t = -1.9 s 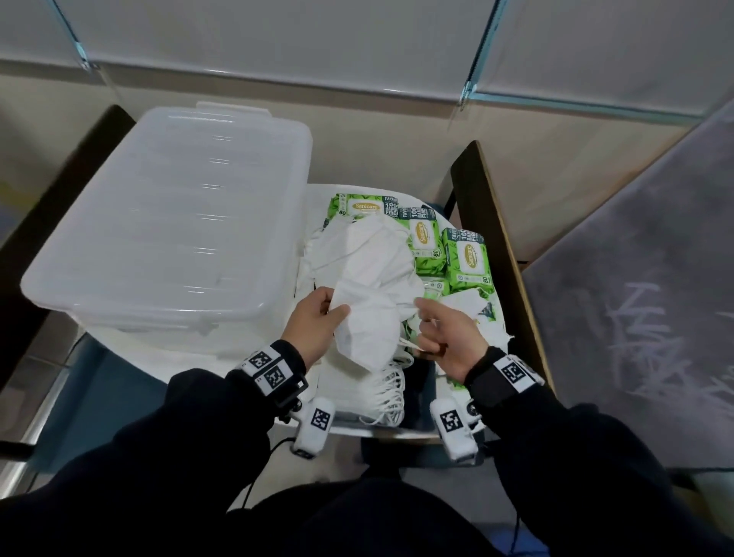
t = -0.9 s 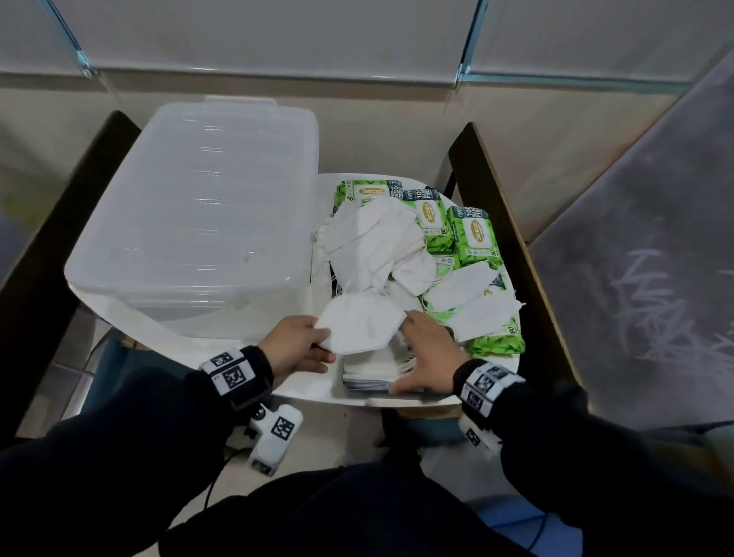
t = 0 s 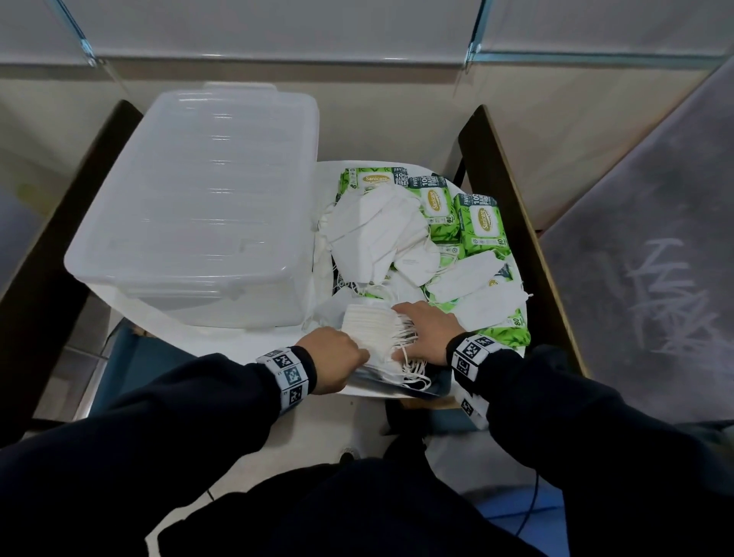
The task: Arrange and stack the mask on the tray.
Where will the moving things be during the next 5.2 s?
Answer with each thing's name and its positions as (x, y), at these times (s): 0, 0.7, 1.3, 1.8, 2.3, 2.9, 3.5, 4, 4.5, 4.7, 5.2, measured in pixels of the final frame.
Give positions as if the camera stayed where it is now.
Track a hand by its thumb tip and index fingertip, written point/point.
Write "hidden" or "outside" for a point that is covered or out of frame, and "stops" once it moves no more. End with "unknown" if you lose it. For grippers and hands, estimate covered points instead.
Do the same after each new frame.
dark tray with stack of white masks: (384, 342) (384, 337) (388, 347) (384, 350) (390, 349) (391, 347) (391, 352) (397, 354) (402, 355) stops
left hand: (341, 365)/(348, 363) (348, 355)/(350, 355) (345, 364)/(341, 364) (347, 358)/(335, 360) (354, 347)/(342, 358) (354, 353)/(343, 350) (352, 369)/(344, 355) (387, 389)/(392, 308) (376, 376)/(391, 317) (372, 388)/(393, 307) (383, 402)/(390, 319)
right hand: (393, 357)/(395, 307) (370, 383)/(368, 350) (419, 386)/(427, 386) (392, 334)/(395, 348) (414, 311)/(387, 331) (412, 309)/(395, 323) (413, 316)/(388, 332) (431, 322)/(404, 333) (430, 318)/(402, 329) (429, 316)/(401, 327) (424, 317)/(402, 332)

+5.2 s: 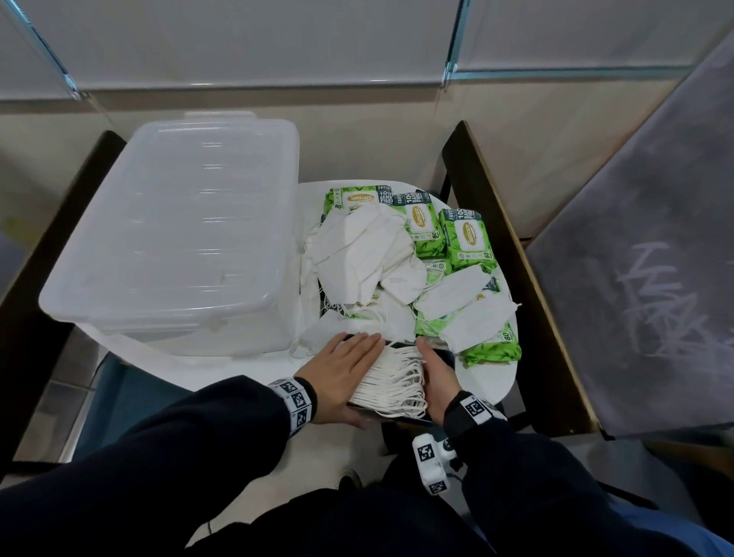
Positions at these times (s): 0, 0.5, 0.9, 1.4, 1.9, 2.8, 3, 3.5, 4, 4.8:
white folded mask: (405, 279) (405, 279) (405, 279) (405, 279) (409, 280) (449, 257) (463, 249) (492, 246) (460, 237) (401, 270)
white folded mask: hidden hidden hidden hidden hidden (405, 191) (405, 191) (407, 204) (444, 190) (402, 251)
loose bunch of long white masks: (358, 253) (358, 253) (358, 253) (370, 258) (364, 260) (392, 242) (406, 274) (426, 286) stops
left hand: (373, 429)/(378, 342) (379, 368)/(367, 316) (391, 283)/(391, 243) (376, 243)/(361, 229) (351, 258)/(328, 234) (403, 266)/(381, 235) (425, 265)/(415, 250) (392, 238)/(385, 222) (406, 191)/(409, 189) (384, 264)/(374, 242)
right hand: (412, 338)/(392, 354) (438, 311)/(436, 317) (428, 270)/(434, 260) (421, 271)/(419, 259) (412, 275)/(424, 269) (462, 245)/(460, 245) (471, 231)/(469, 230) (492, 211)/(475, 233) (474, 248)/(470, 242) (450, 251)/(452, 264)

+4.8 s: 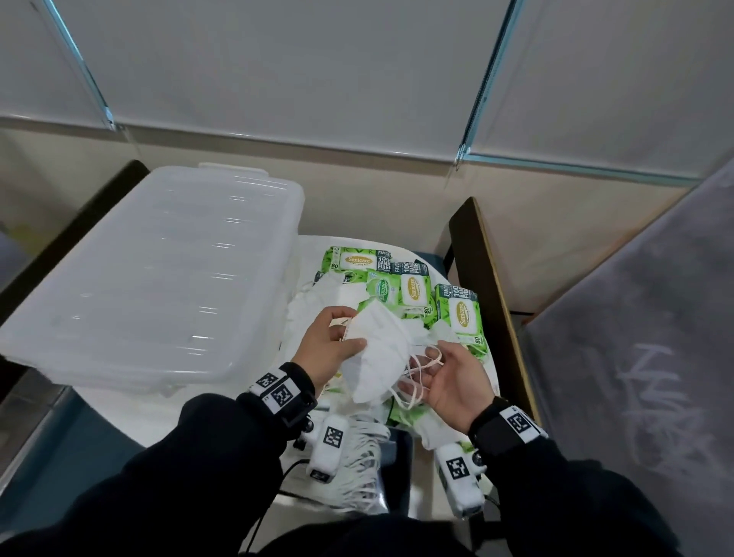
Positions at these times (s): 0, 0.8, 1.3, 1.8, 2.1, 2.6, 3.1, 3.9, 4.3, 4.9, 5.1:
white folded mask: (378, 354) (331, 424) (331, 457) (309, 452) (285, 410) (326, 480) (320, 486) hidden hidden hidden hidden
white folded mask: (374, 347) (307, 449) (303, 491) (281, 486) (264, 437) (299, 513) (302, 512) hidden hidden hidden hidden
left hand: (362, 345)/(356, 320) (305, 413)/(310, 392) (302, 421)/(321, 408) (267, 439)/(273, 435) (254, 436)/(258, 429) (287, 475)/(302, 470) (302, 481)/(309, 475) (286, 448)/(271, 436) (304, 473)/(295, 465) (304, 458)/(298, 464) (304, 442)/(300, 446)
right hand: (432, 342)/(432, 358) (364, 422)/(379, 428) (358, 450)/(362, 459) (372, 439)/(378, 418) (314, 498)/(338, 406) (331, 471)/(344, 413) (310, 509)/(324, 473) (386, 447)/(387, 444) (347, 443)/(343, 454) (383, 440)/(366, 452) (397, 440)/(371, 450)

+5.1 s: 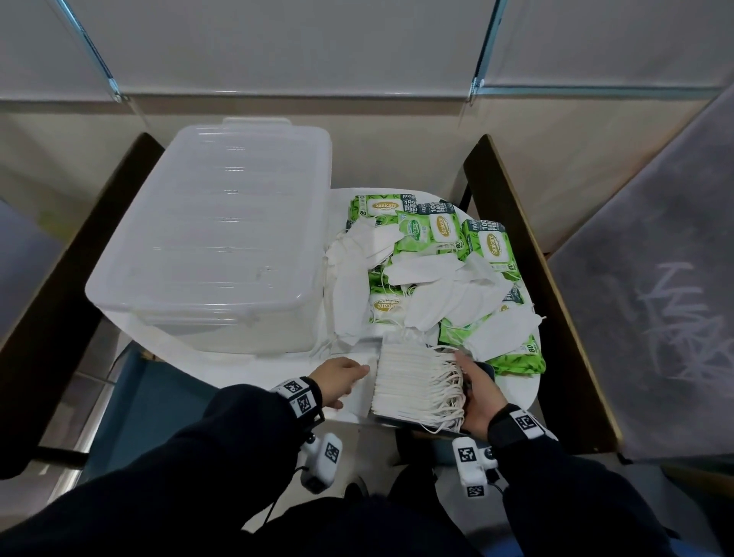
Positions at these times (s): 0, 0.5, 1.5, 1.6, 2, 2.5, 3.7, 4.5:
white folded mask: (382, 242) (382, 242) (382, 242) (377, 243) (411, 231) (398, 235) (452, 243) (396, 306)
left hand: (367, 365)/(362, 371) (370, 363)/(379, 354) (389, 272)/(394, 254) (376, 276)/(369, 243) (409, 241)/(410, 233) (385, 233)/(382, 229) (440, 236)/(431, 247) (369, 310)/(366, 282)
right hand: (453, 353)/(428, 367) (444, 352)/(437, 360) (439, 271)/(438, 263) (440, 276)/(437, 267) (446, 247)/(441, 253) (448, 263)/(445, 260) (469, 243)/(451, 246) (457, 292)/(471, 304)

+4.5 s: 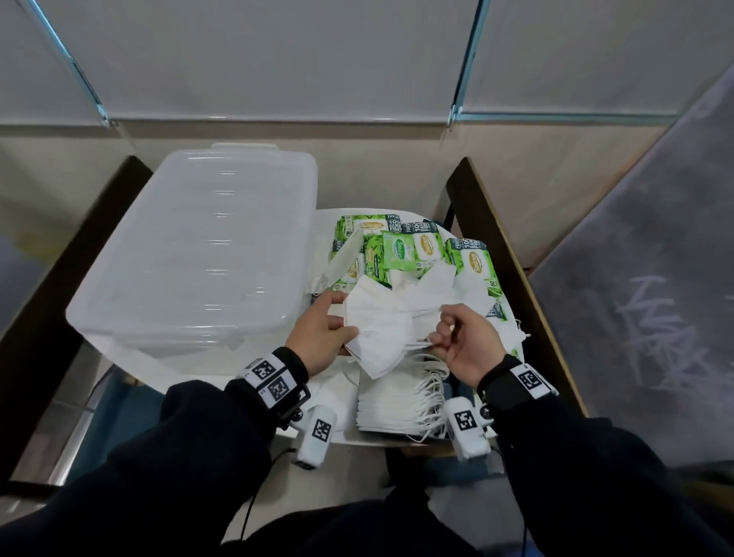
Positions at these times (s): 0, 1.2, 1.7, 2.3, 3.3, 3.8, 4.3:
white folded mask: (381, 325) (393, 348) (401, 385) (365, 360) (407, 417) (396, 418) (392, 418)
left hand: (354, 330)/(351, 302) (368, 331)/(385, 284) (360, 366)/(374, 364) (329, 367)/(328, 373) (372, 422)/(387, 413) (373, 413)/(370, 407) (354, 403)/(356, 404)
right hand: (439, 310)/(453, 322) (419, 347)/(423, 352) (424, 367)/(428, 365) (400, 348)/(405, 324) (400, 403)/(400, 355) (418, 431)/(424, 415) (429, 426)/(442, 421)

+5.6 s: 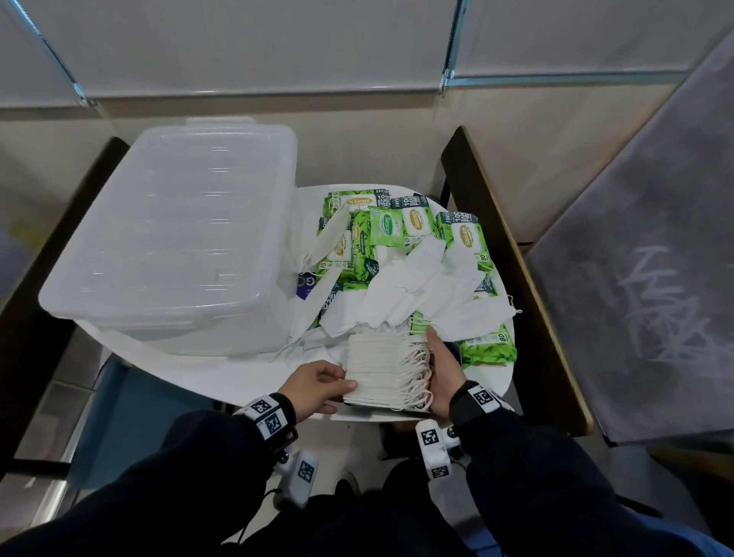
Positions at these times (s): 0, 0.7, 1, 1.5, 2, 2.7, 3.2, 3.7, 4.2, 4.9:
long white fish-shaped mask: (475, 318) (475, 318) (475, 318) (475, 318) (475, 318) (474, 312) (473, 268) (458, 234) (494, 227) (448, 251)
long white fish-shaped mask: (344, 312) (344, 312) (344, 312) (344, 312) (344, 312) (384, 302) (355, 265) (397, 257) (411, 247) (427, 279)
left hand: (355, 383)/(344, 380) (374, 365)/(351, 315) (393, 416)/(389, 335) (367, 402)/(382, 334) (358, 416)/(361, 334) (391, 295)/(376, 276) (362, 255)/(357, 258) (406, 244)/(415, 229) (417, 230)/(424, 217) (422, 265)/(424, 243)
right hand: (422, 328)/(397, 351) (433, 333)/(400, 343) (433, 331)/(398, 348) (430, 330)/(394, 344) (427, 337)/(431, 349) (468, 315)/(487, 329) (472, 272)/(469, 275) (447, 251)/(440, 249) (479, 240)/(468, 239) (446, 265)/(460, 274)

